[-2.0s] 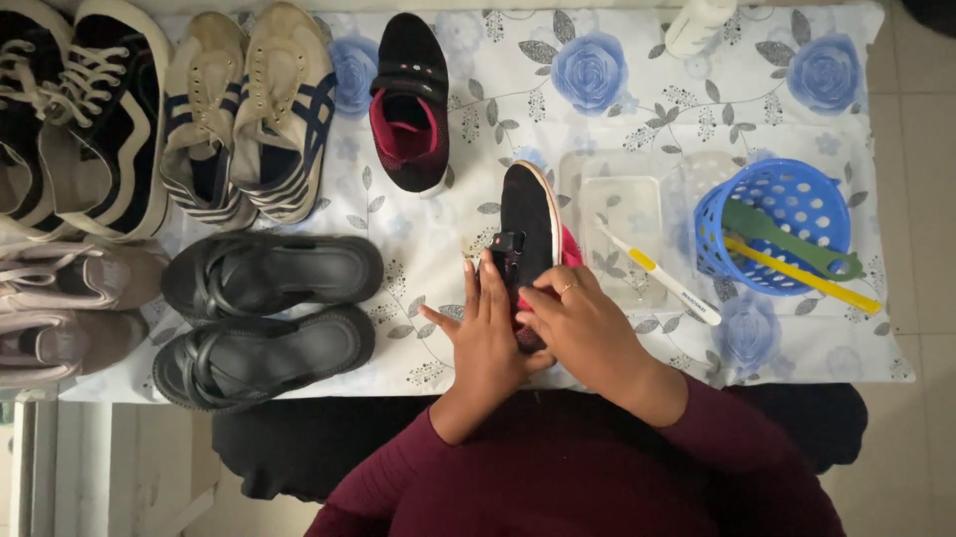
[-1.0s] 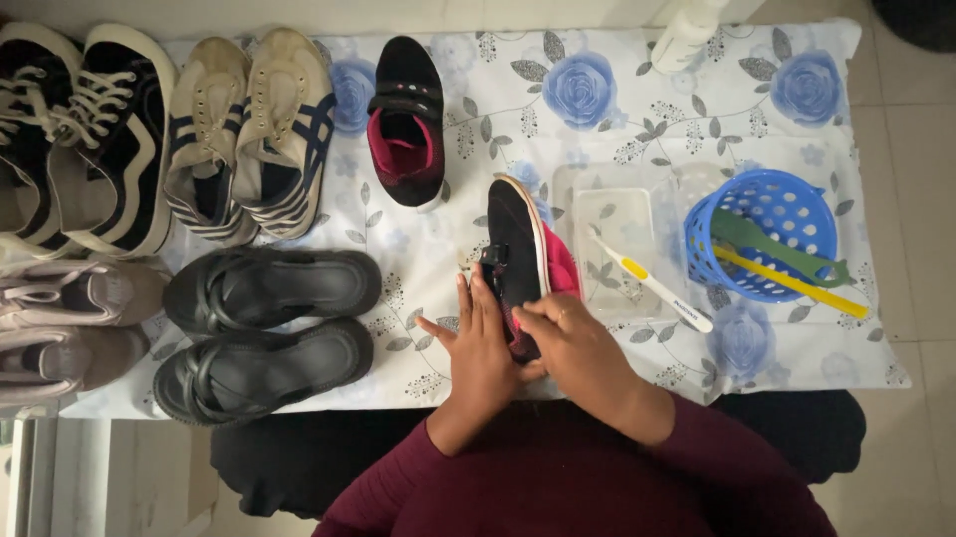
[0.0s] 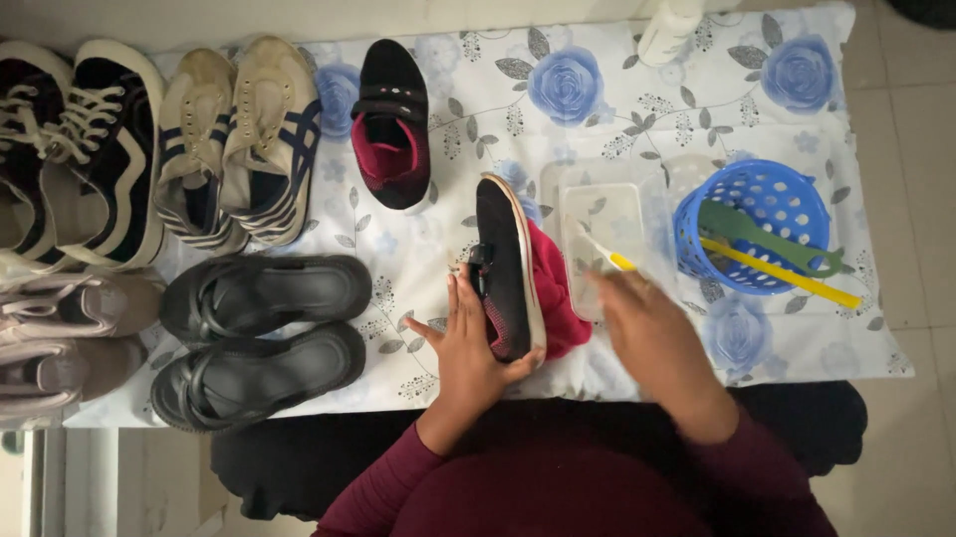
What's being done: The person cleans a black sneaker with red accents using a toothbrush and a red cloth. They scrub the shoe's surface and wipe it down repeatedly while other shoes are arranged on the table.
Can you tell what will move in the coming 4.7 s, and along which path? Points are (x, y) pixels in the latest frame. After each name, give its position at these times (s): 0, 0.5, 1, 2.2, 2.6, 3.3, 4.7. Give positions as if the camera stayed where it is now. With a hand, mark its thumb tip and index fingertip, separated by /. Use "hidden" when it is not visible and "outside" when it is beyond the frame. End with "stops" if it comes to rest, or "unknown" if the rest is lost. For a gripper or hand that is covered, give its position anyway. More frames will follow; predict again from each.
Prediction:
white and yellow toothbrush: (624, 265) (628, 267) (634, 287) (623, 291) (623, 297) (629, 303) (597, 326)
left hand: (542, 352)/(461, 279) (551, 351)/(469, 276) (553, 348)/(471, 275) (553, 351)/(471, 275) (552, 351)/(472, 275) (544, 381)/(474, 277) (522, 385)/(478, 278)
right hand: (603, 304)/(584, 274) (650, 308)/(627, 279) (652, 318)/(628, 287) (625, 334)/(608, 273) (624, 329)/(611, 271) (636, 325)/(609, 283) (594, 316)/(595, 322)

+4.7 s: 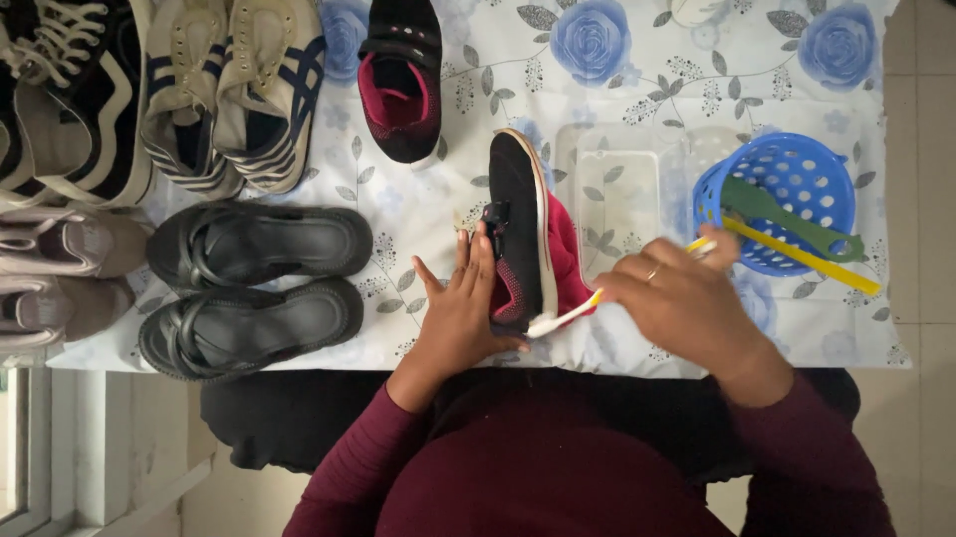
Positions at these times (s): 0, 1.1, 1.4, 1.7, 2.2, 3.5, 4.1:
white and yellow toothbrush: (615, 289) (606, 277) (598, 271) (605, 261) (597, 261) (602, 299) (586, 287)
right hand: (607, 283)/(606, 289) (593, 273)/(589, 281) (587, 262)/(582, 268) (600, 256)/(586, 260) (596, 260)/(585, 265) (592, 287)/(592, 302) (572, 272)/(578, 283)

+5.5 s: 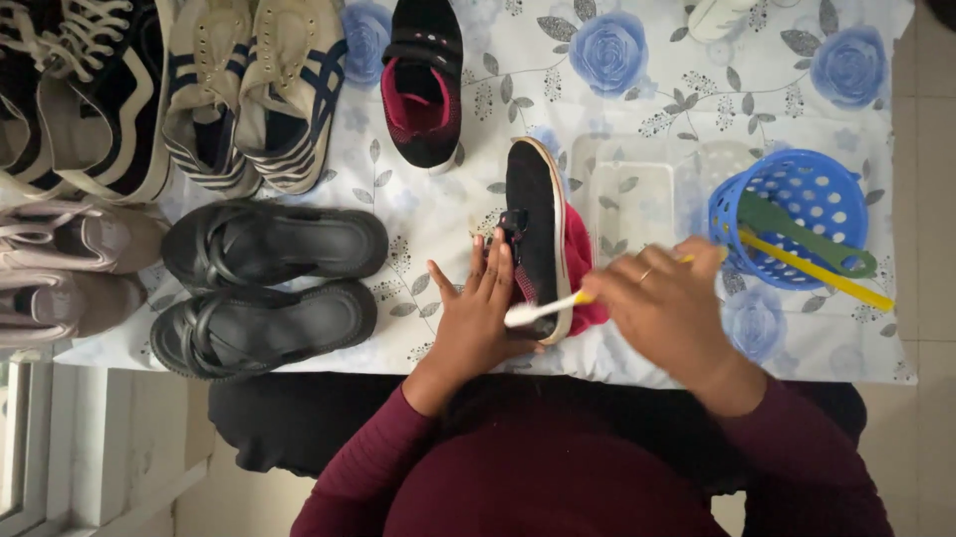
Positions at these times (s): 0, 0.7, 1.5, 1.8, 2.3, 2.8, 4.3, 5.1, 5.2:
white and yellow toothbrush: (602, 291) (608, 300) (617, 310) (610, 315) (593, 319) (624, 290) (630, 276) (637, 268) (626, 284)
left hand: (538, 351)/(507, 245) (537, 355)/(507, 244) (529, 359)/(507, 246) (525, 352)/(509, 245) (518, 339)/(508, 247) (535, 360)/(507, 246) (544, 357)/(506, 247) stops
right hand: (598, 282)/(592, 289) (603, 286)/(601, 297) (611, 300)/(613, 312) (595, 307)/(605, 314) (581, 308)/(588, 313) (603, 285)/(611, 279) (614, 266)/(609, 266) (622, 256)/(621, 254) (611, 276)/(607, 278)

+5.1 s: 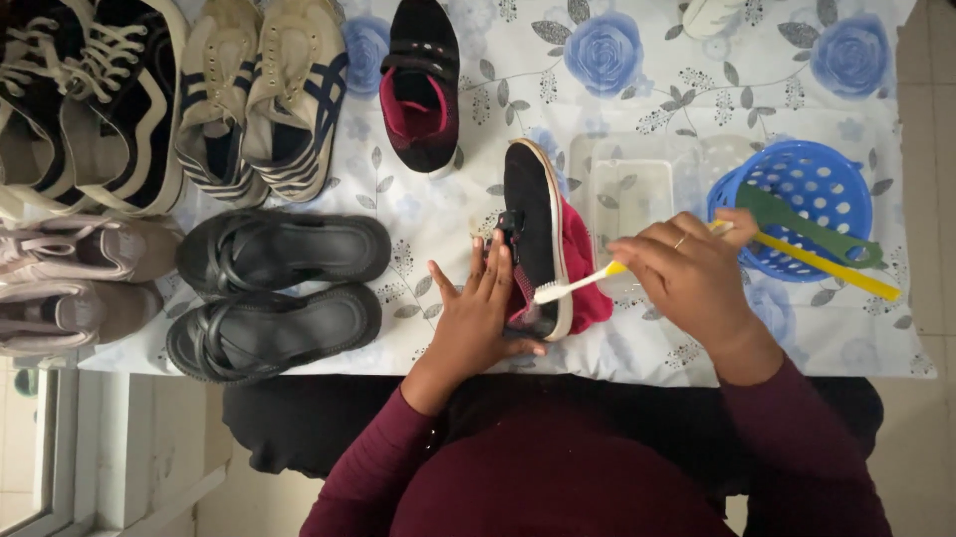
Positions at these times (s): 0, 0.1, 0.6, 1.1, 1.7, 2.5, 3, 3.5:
white and yellow toothbrush: (630, 263) (621, 279) (636, 277) (624, 279) (597, 292) (621, 279) (628, 289) (626, 289)
right hand: (616, 252)/(615, 250) (605, 271)/(602, 274) (628, 270)/(611, 262) (605, 275)/(602, 269) (579, 282)/(576, 280) (604, 269)/(594, 258) (619, 277)/(601, 278) (611, 278)/(602, 280)

